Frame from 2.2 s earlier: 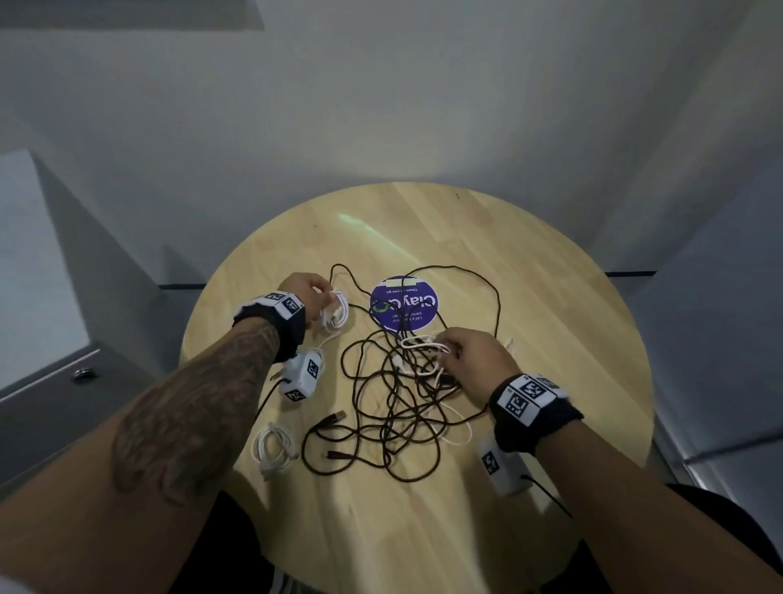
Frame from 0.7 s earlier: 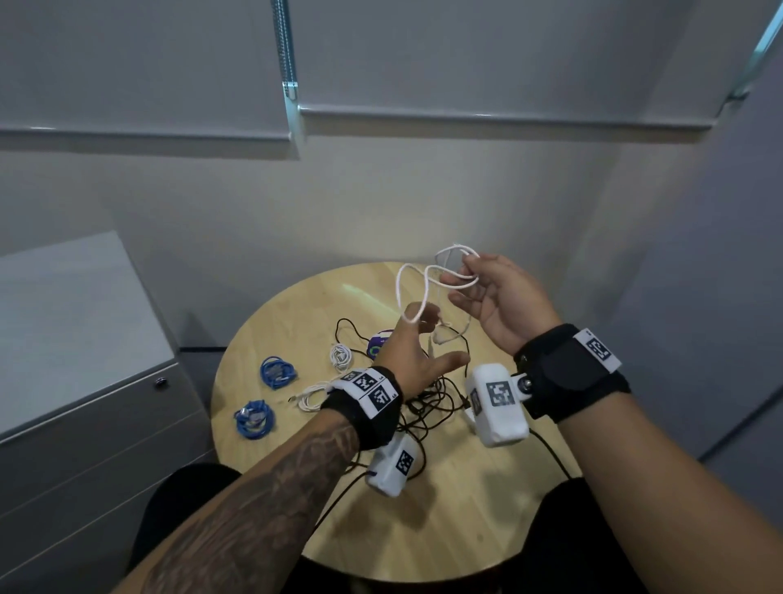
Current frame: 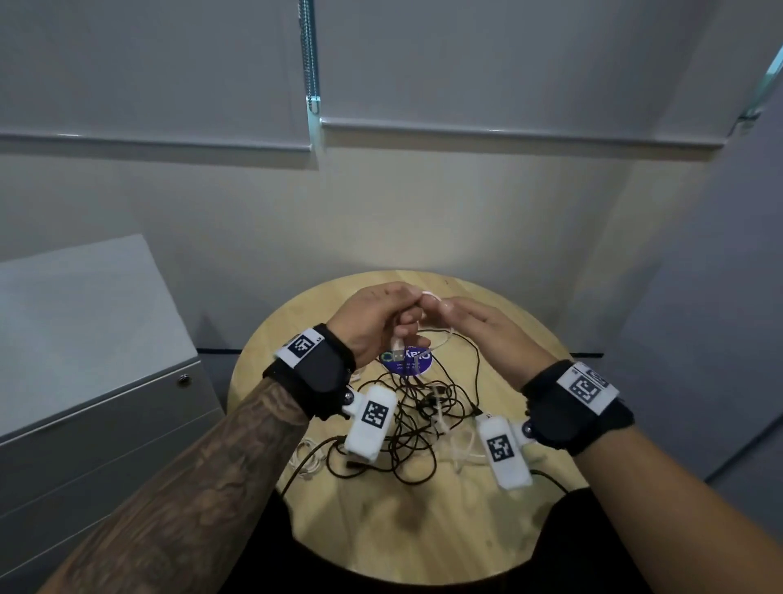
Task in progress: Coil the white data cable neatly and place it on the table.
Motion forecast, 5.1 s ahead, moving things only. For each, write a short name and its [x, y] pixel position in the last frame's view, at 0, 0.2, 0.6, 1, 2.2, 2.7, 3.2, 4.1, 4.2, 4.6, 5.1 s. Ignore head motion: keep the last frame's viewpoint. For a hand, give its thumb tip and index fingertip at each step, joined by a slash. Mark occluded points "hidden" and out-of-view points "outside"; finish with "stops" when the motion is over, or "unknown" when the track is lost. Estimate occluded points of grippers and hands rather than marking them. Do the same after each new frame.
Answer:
white data cable: [433, 321] [451, 296] [401, 356] [428, 342] [381, 353] [428, 360] [382, 336] [361, 335] [358, 338] [407, 393] [404, 406]
left hand: [417, 290]/[430, 303] [417, 311]/[429, 324] [376, 294]/[392, 296] [418, 335]/[431, 360] [348, 292]/[362, 291] [413, 344]/[415, 377] [368, 306]/[378, 301] [343, 313]/[358, 304] [344, 317]/[357, 310] [421, 376]/[413, 402] [409, 382]/[419, 406]
right hand: [440, 306]/[424, 313] [452, 290]/[450, 305] [403, 374]/[410, 395] [439, 325]/[437, 335] [400, 416]/[388, 426] [458, 328]/[447, 340] [395, 392]/[400, 418] [419, 390]/[406, 404] [406, 402]/[402, 420] [430, 357]/[424, 367] [422, 396]/[422, 407]

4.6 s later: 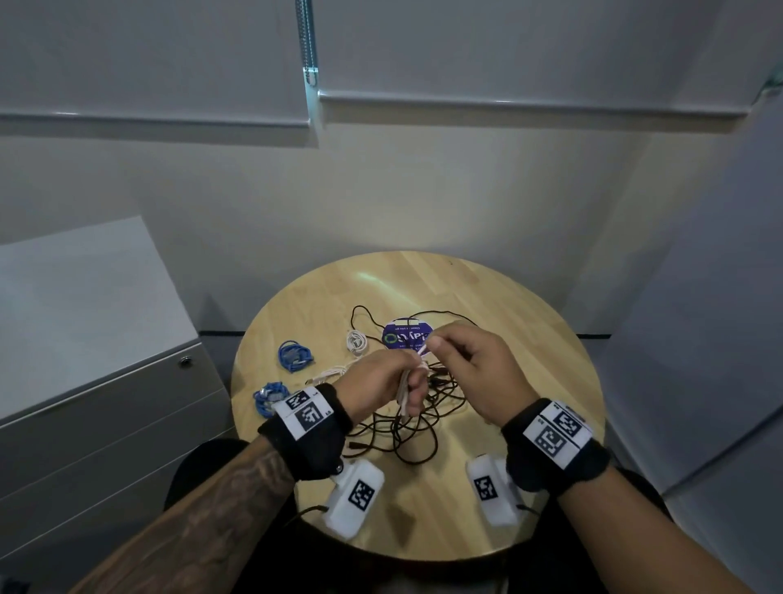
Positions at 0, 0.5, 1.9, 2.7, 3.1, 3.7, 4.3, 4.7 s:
white data cable: [409, 375] [406, 387] [414, 419] [418, 428] [412, 429] [422, 424] [413, 421] [413, 423]
left hand: [423, 358]/[414, 384] [411, 363]/[420, 388] [411, 406]/[408, 405] [418, 416]/[418, 415] [419, 407]/[410, 424] [410, 411]/[413, 417] stops
right hand: [432, 339]/[425, 348] [424, 378]/[424, 389] [434, 403]/[431, 402] [433, 411]/[430, 409] [423, 402]/[425, 401] [452, 379]/[441, 384] [415, 415]/[413, 420] [421, 418]/[417, 421]

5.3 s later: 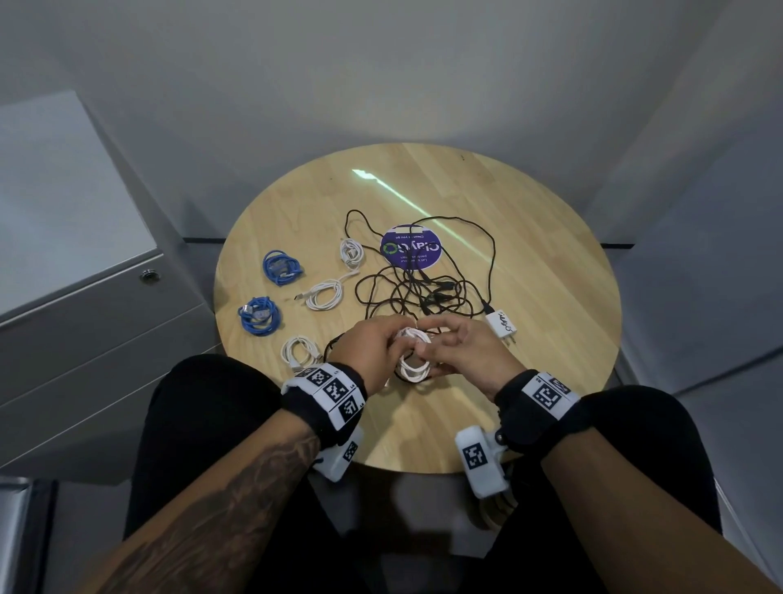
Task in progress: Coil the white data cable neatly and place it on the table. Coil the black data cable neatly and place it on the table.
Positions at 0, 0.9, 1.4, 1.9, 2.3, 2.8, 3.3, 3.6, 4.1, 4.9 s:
white data cable: [414, 354] [405, 310] [307, 224] [305, 235] stops
black data cable: [412, 298] [412, 298] [412, 298] [412, 298] [404, 314] [432, 276] [479, 214] [496, 163] [621, 77] [623, 114]
left hand: [411, 335]/[417, 325] [398, 292]/[401, 292] [307, 211]/[299, 210] [307, 215]/[298, 210] [389, 332]/[386, 329] [406, 272]/[405, 267] [419, 272]/[415, 261] [456, 286]/[427, 264] [441, 266]/[433, 236] [404, 165]/[393, 169]
right hand: [416, 347]/[415, 329] [419, 302]/[411, 286] [446, 295]/[448, 298] [433, 305]/[437, 306] [404, 350]/[410, 336] [463, 256]/[456, 253] [474, 197]/[462, 204] [492, 161]/[484, 162] [638, 13]/[627, 14] [621, 88]/[638, 91]

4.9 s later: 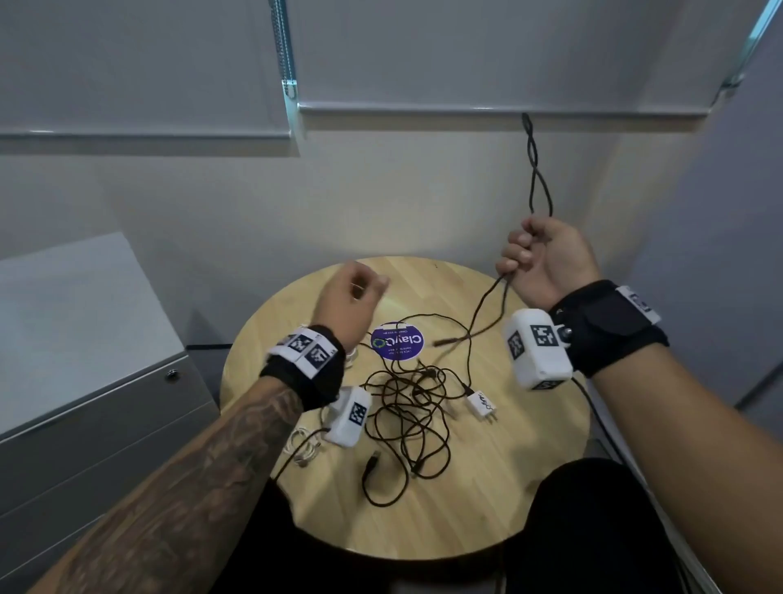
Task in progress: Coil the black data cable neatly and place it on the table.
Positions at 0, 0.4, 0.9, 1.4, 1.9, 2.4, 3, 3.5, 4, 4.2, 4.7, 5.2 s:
black data cable: [520, 245] [499, 261] [445, 320] [401, 299] [395, 326] [394, 346] [421, 315] [360, 316] [362, 305] [405, 328] [407, 314] [421, 352]
left hand: [386, 279]/[378, 282] [430, 314]/[444, 341] [372, 273]/[368, 293] [379, 276]/[390, 290] [385, 290]/[392, 282] [378, 331]/[389, 338] [356, 338]/[342, 366] [339, 290]/[354, 285] [349, 294]/[351, 285] [395, 317]/[409, 314] [400, 295]/[416, 288] [422, 328]/[436, 351]
right hand: [523, 227]/[530, 230] [510, 233]/[511, 237] [471, 306]/[476, 322] [408, 322]/[401, 309] [400, 344]/[384, 347] [415, 358]/[428, 380] [491, 272]/[500, 293] [407, 381]/[429, 401] [412, 364]/[408, 371] [434, 316]/[428, 329] [422, 357]/[405, 367] [449, 339]/[432, 333]

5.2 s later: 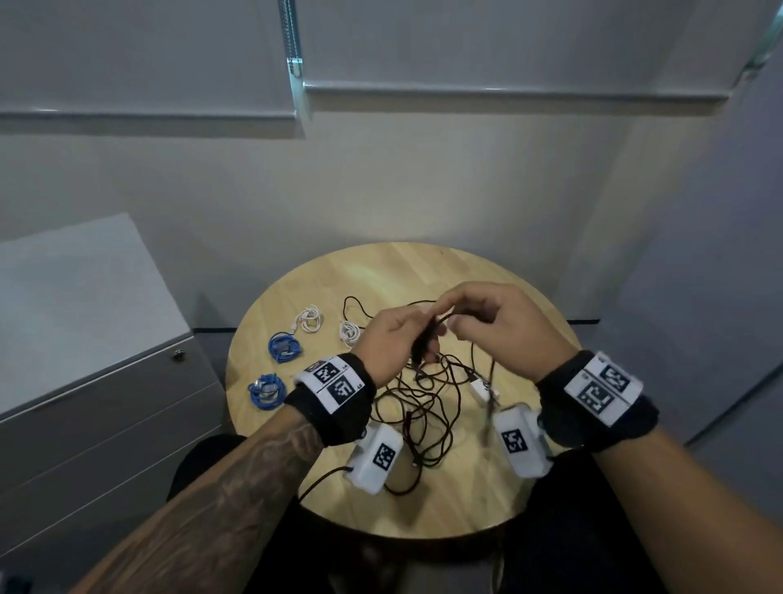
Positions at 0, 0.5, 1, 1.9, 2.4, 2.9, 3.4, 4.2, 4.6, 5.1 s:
black data cable: [425, 337] [383, 289] [413, 321] [363, 298] [343, 254] [353, 306] [389, 282] [369, 294] [390, 350] [377, 325]
left hand: [426, 311]/[440, 335] [367, 267]/[383, 261] [423, 320]/[412, 340] [313, 295]/[305, 309] [320, 237]/[332, 223] [346, 302]/[357, 301] [374, 266]/[395, 264] [352, 271]/[374, 269] [384, 334]/[398, 358] [358, 295]/[368, 315]
right hand: [453, 322]/[436, 316] [412, 353]/[400, 357] [434, 337]/[419, 324] [534, 274]/[527, 300] [478, 316]/[484, 337] [439, 295]/[438, 305] [448, 304]/[443, 312] [401, 351]/[395, 364] [423, 317]/[418, 323] [400, 354]/[392, 359]

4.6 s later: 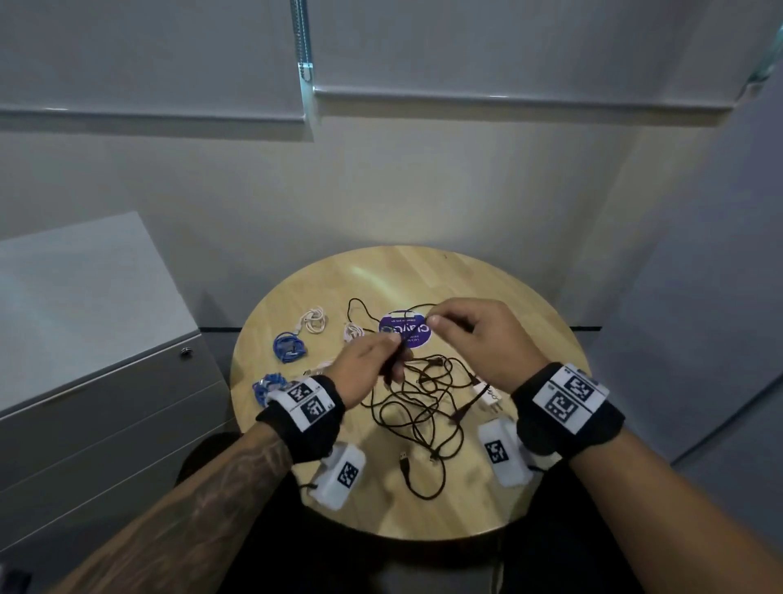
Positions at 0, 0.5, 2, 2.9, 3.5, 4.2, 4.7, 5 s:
black data cable: [396, 352] [384, 326] [371, 378] [399, 393] [408, 393] [407, 384] [399, 383] [398, 382]
left hand: [391, 336]/[404, 359] [366, 296]/[376, 316] [358, 354]/[348, 366] [392, 371]/[383, 393] [404, 365]/[416, 383] [401, 357]/[390, 379] [409, 380]/[391, 379] [405, 374]/[393, 372]
right hand: [431, 319]/[425, 325] [407, 355]/[399, 360] [420, 394]/[428, 406] [397, 401]/[408, 368] [395, 395]/[411, 358] [426, 369]/[423, 369] [426, 368]/[427, 356] [433, 357]/[420, 374]

